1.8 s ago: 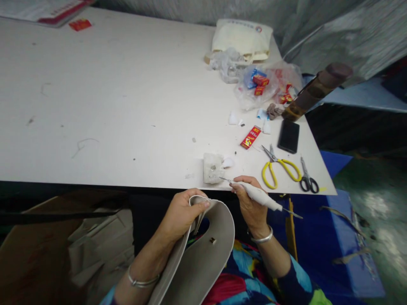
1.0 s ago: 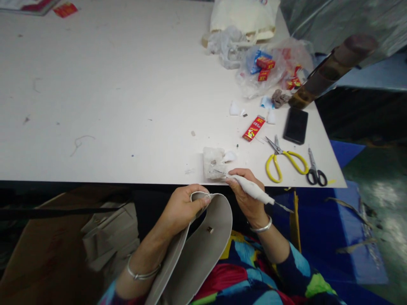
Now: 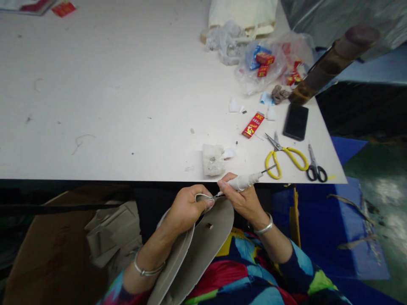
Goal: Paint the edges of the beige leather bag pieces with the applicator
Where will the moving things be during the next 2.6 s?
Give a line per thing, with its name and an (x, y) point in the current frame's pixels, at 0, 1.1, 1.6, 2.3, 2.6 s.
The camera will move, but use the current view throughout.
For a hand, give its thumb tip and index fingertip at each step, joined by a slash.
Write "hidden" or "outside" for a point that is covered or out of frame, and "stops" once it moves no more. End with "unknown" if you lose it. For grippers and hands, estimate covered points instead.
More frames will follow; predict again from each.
white-wrapped edge paint applicator: (244, 181) (252, 186) (246, 180) (238, 186) (233, 232)
beige leather bag piece: (194, 248) (188, 243) (186, 246) (185, 250) (183, 257)
left hand: (213, 201)/(210, 204) (203, 190)/(197, 189) (204, 195)/(197, 193) (200, 194)/(195, 192) (197, 197)/(193, 195)
right hand: (220, 182)/(221, 192) (227, 174)/(227, 174) (221, 180)/(221, 185) (209, 188)/(211, 191) (203, 219)/(204, 216)

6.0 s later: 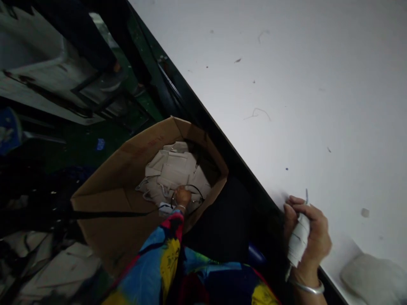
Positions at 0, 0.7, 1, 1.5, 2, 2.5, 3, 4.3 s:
white-wrapped edge paint applicator: (298, 240) (292, 233) (287, 230) (304, 255) hidden hidden outside outside
beige leather bag piece: (200, 182) (202, 178) (200, 177) (178, 151) hidden hidden hidden hidden
left hand: (192, 181)/(189, 180) (207, 169)/(205, 169) (197, 173)/(196, 174) (174, 147)/(176, 149) unknown
right hand: (286, 204)/(294, 207) (276, 201)/(285, 206) (275, 200)/(285, 201) (297, 224)/(299, 220) unknown

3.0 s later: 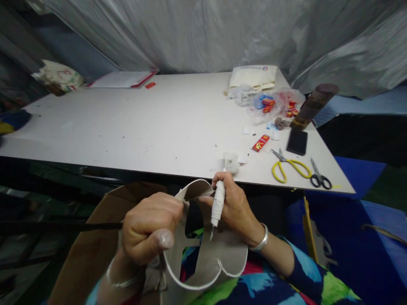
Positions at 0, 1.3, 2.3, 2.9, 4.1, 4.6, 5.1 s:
white-wrapped edge paint applicator: (218, 204) (234, 221) (235, 206) (263, 180) (264, 170) (254, 174) (256, 186)
beige leather bag piece: (202, 241) (194, 234) (178, 225) (210, 220) (216, 215) (216, 219) (216, 215)
left hand: (176, 238)/(164, 247) (180, 202)/(189, 188) (184, 177)/(179, 178) (224, 182)/(217, 185) (230, 185)/(227, 188) (231, 188)/(228, 191) (229, 186)/(225, 190)
right hand: (202, 198)/(212, 187) (209, 206)/(216, 204) (215, 188)/(218, 183) (242, 169)/(244, 171) (243, 166)/(242, 171) (236, 174)/(237, 181) (236, 180)/(235, 187)

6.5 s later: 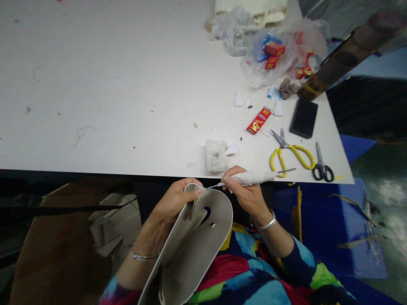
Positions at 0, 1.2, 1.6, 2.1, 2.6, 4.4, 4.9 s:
white-wrapped edge paint applicator: (252, 177) (246, 229) (228, 220) (224, 228) (226, 247) hidden hidden
beige leather bag piece: (191, 244) (189, 253) (186, 262) (177, 279) outside (129, 256) (126, 246)
left hand: (207, 191)/(200, 190) (203, 195)/(197, 195) (198, 200)/(194, 200) (190, 211)/(190, 210) (193, 227)/(192, 223) (34, 285)/(54, 283) (60, 288)/(76, 287)
right hand: (224, 178)/(224, 182) (208, 220)/(203, 210) (199, 211)/(200, 206) (193, 216)/(197, 213) (198, 231)/(200, 230) unknown

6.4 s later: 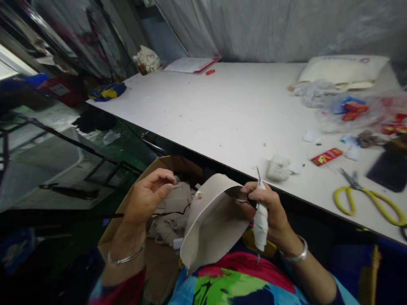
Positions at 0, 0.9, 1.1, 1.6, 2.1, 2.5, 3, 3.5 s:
white-wrapped edge paint applicator: (261, 222) (253, 204) (275, 215) (329, 204) (324, 194) (322, 190) (319, 192) (302, 199)
beige leather bag piece: (213, 222) (209, 222) (199, 216) (220, 207) (240, 210) (241, 209) (235, 216) (230, 223)
left hand: (175, 185)/(174, 181) (238, 185)/(237, 185) (219, 175)/(219, 177) (248, 178)/(242, 179) (265, 193)/(260, 194) (266, 193)/(261, 195) (263, 195)/(260, 196) (262, 198)/(260, 198)
right hand: (243, 206)/(248, 201) (242, 188)/(245, 182) (259, 192)/(262, 185) (304, 181)/(301, 184) (300, 176)/(297, 178) (297, 174)/(294, 176) (295, 175)/(294, 177) (274, 190)/(272, 196)

